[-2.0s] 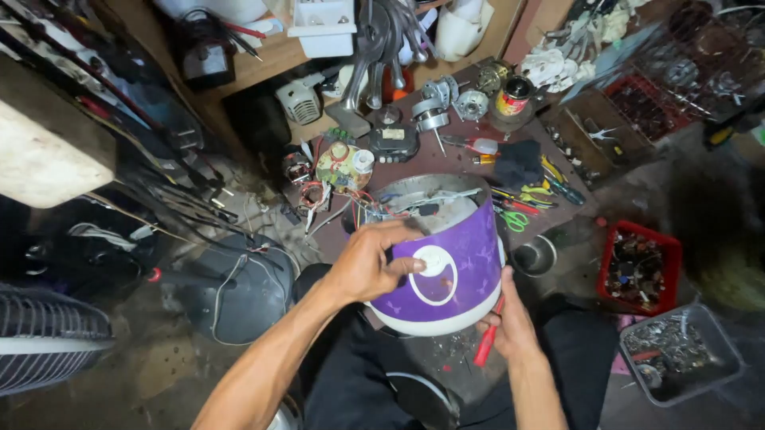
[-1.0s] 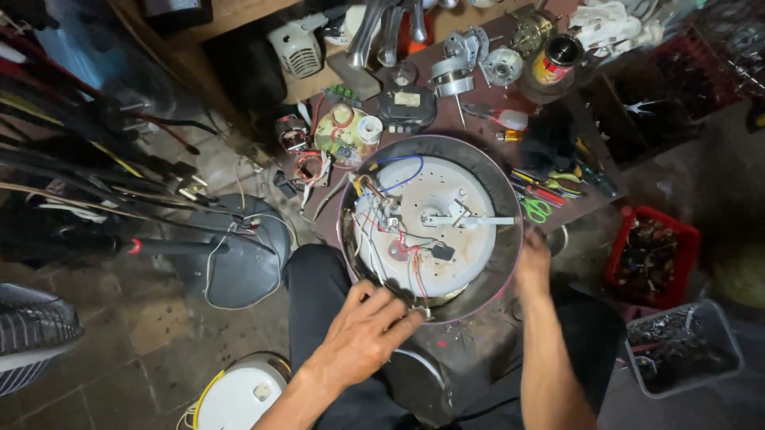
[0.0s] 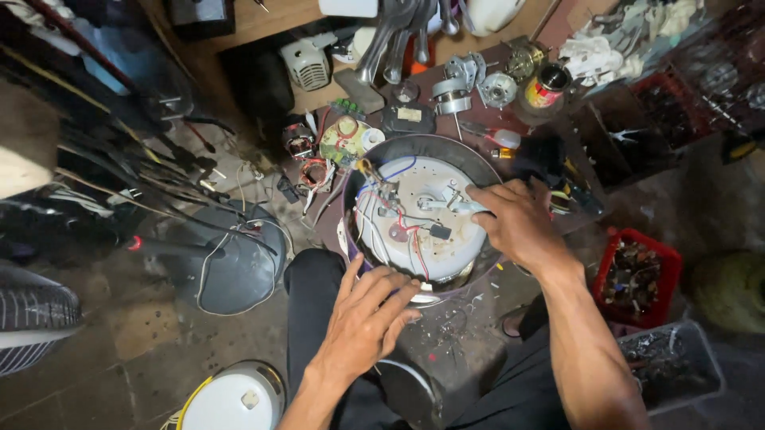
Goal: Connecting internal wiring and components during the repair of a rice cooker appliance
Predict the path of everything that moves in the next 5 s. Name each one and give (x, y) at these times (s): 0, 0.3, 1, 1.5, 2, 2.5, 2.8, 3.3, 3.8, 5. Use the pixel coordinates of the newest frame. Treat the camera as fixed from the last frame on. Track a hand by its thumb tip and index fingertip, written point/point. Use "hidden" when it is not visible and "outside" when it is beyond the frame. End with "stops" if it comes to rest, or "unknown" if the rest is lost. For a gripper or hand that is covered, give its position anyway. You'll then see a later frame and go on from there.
purple rice cooker body: (424, 220) (425, 217) (425, 230) (423, 238) (423, 236) (444, 237) (446, 236) (440, 233) stops
long metal lever: (460, 207) (458, 203) (449, 221) (442, 245) (444, 266) (460, 283) (466, 281) (463, 277) (463, 270) (442, 253)
small metal switch bracket with white tab: (424, 288) (415, 281) (405, 303) (392, 315) (362, 299) hidden hidden hidden hidden hidden
left hand: (417, 312)/(417, 284) (398, 297)/(407, 280) (387, 316)/(396, 301) (372, 327)/(383, 314) (339, 295)/(354, 288) (388, 258)/(388, 232) (396, 254)/(392, 229) (456, 301)/(441, 254) (433, 275)/(402, 236) (418, 288)/(388, 239)
right hand: (478, 223)/(469, 195) (474, 217)/(466, 188) (470, 232)/(461, 230) (466, 237)/(457, 230) (482, 254)/(475, 251) (478, 279)/(473, 279) (480, 279)/(476, 280) (470, 278)/(468, 279) (460, 267)/(458, 249) (412, 267)/(425, 250)

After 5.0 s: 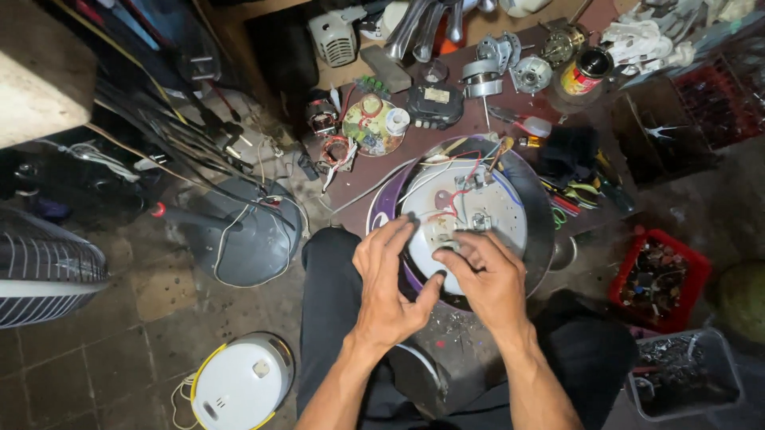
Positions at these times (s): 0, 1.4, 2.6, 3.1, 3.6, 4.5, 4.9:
long metal lever: (476, 241) hidden (490, 247) (498, 247) (496, 245) (487, 248) (484, 272)
small metal switch bracket with white tab: hidden (404, 234) (435, 234) stops
left hand: (442, 276)/(415, 223) (412, 233)/(389, 210) (435, 247)/(437, 227) (429, 251)/(432, 225) (432, 250)/(435, 226) (437, 249)/(440, 228) (441, 251)/(439, 231)
right hand: (435, 253)/(451, 236) (439, 239)/(435, 222) (465, 259)/(476, 233) (482, 256)/(492, 242) (487, 255)/(496, 243) (491, 257)/(499, 243) (487, 262)/(489, 248)

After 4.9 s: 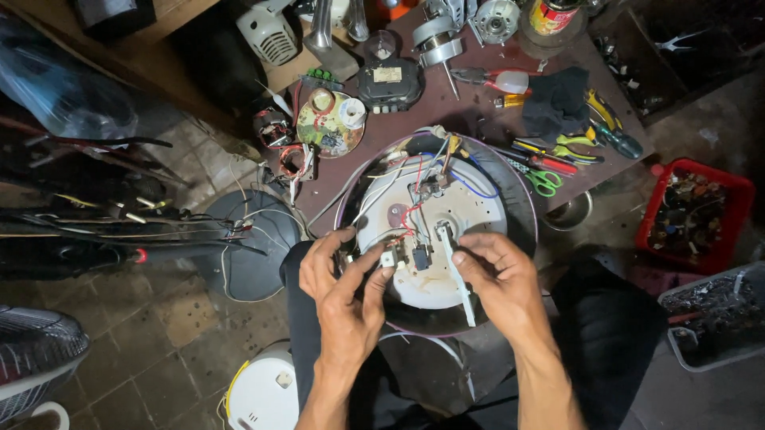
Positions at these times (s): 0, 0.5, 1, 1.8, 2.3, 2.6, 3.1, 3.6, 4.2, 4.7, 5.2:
long metal lever: (457, 275) (466, 264) (468, 262) (470, 246) (468, 243) (464, 247) (456, 271) (420, 265) (402, 264) (392, 256) (395, 253)
small metal switch bracket with white tab: (388, 257) (385, 255) (388, 251) (378, 251) (375, 251) (375, 252) (373, 255) (365, 265) (342, 270) (347, 272) (325, 260)
left hand: (393, 272)/(387, 250) (386, 267)/(382, 246) (384, 267)/(383, 246) (378, 265)/(366, 250) (377, 265)/(365, 247) (379, 266)/(367, 248) (374, 264)/(369, 254) (361, 281)/(364, 257) (343, 282)/(342, 255) (350, 288)/(344, 257) (334, 284)/(334, 264)
right hand: (458, 263)/(460, 246) (464, 254)/(461, 235) (473, 262)/(464, 237) (487, 293)/(480, 247) (492, 292)/(483, 251) (482, 292)/(472, 250) (464, 291)/(454, 235) (432, 270)/(424, 243) (419, 262)/(416, 251) (417, 263)/(405, 253) (420, 257)/(413, 248)

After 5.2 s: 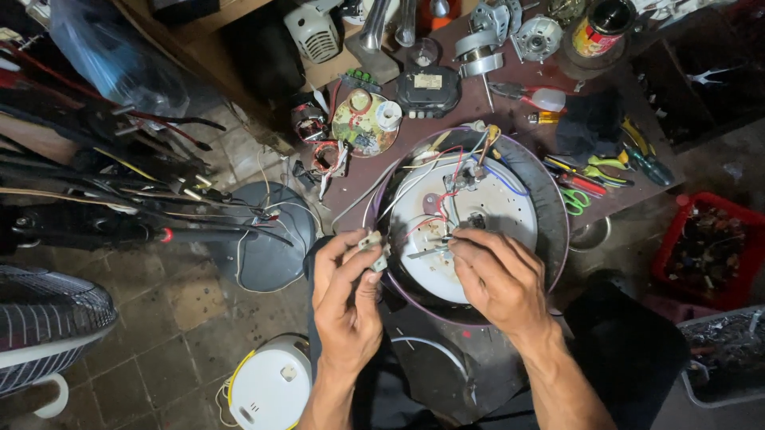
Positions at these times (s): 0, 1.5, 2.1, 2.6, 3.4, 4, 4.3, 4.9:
long metal lever: (435, 248) (437, 252) (449, 249) (451, 242) hidden hidden hidden (473, 235)
small metal switch bracket with white tab: (372, 247) (396, 262) (405, 250) (413, 232) (431, 215) (452, 223) (452, 231) (434, 218)
left hand: (378, 271)/(380, 252) (402, 272)/(389, 254) (417, 267)/(399, 225) (395, 235)/(423, 210) (454, 240)/(424, 212) (488, 236)/(450, 237) (490, 234)/(447, 267) (458, 239)/(448, 237)
right hand: (459, 255)/(455, 245) (462, 254)/(456, 243) (467, 248)/(468, 237) (467, 246)/(469, 234) (471, 245)/(471, 234) (482, 243)/(475, 225) (482, 239)/(479, 227) (483, 237)/(483, 227)

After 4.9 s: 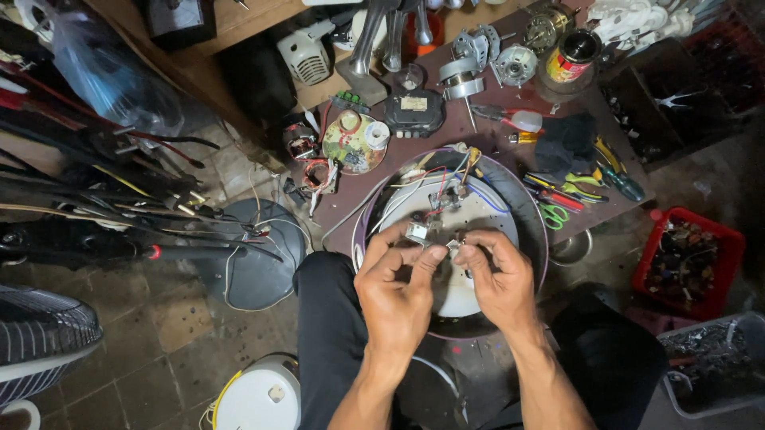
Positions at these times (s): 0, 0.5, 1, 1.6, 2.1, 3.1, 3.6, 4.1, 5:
long metal lever: (455, 250) (468, 244) (469, 246) hidden hidden (444, 246) (436, 244) (435, 243) (442, 249)
small metal switch bracket with white tab: (417, 234) (451, 241) (454, 241) (451, 246) (448, 244) (434, 243) (426, 240) (423, 238) (436, 238)
left hand: (441, 253)/(431, 252) (466, 258)/(452, 265) (475, 264)/(453, 264) (459, 271)/(444, 275) (462, 266)/(434, 273) (445, 258)/(433, 230) (443, 255)/(435, 230) (438, 254)/(429, 223) (433, 250)/(432, 218)
right hand: (465, 252)/(465, 242) (467, 254)/(487, 237) (468, 250)/(482, 238) (468, 257)/(479, 245) (466, 252)/(477, 246) (454, 250)/(453, 232) (451, 245)/(438, 225) (449, 246)/(443, 229) (457, 242)/(450, 220)

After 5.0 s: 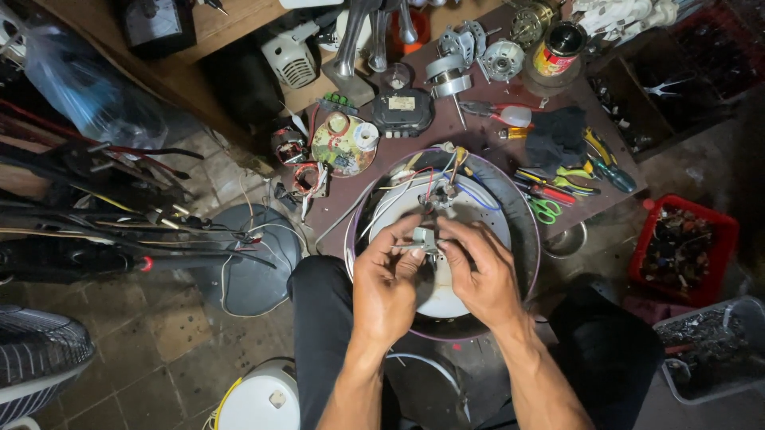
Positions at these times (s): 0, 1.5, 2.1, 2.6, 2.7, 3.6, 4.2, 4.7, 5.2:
long metal lever: (428, 248) hidden (429, 269) (432, 282) (432, 281) (423, 271) (410, 278) (408, 270) (395, 262)
small metal switch bracket with white tab: (422, 238) (410, 276) (412, 283) (416, 285) (416, 286) (406, 279) (400, 279) hidden hidden
left hand: (419, 250)/(417, 218) (402, 292)/(407, 273) (394, 308)/(415, 274) (401, 327)/(414, 292) (402, 331)/(415, 293) (395, 297)/(394, 271) (392, 298)/(384, 262) (382, 300)/(341, 253) (380, 303)/(332, 258)
right hand: (443, 241)/(435, 219) (419, 287)/(426, 254) (440, 258)/(445, 237) (438, 253)/(439, 242) (439, 260)/(436, 245) (436, 264)/(425, 249) (420, 287)/(403, 262) (419, 278)/(405, 253) (409, 269)/(388, 248)

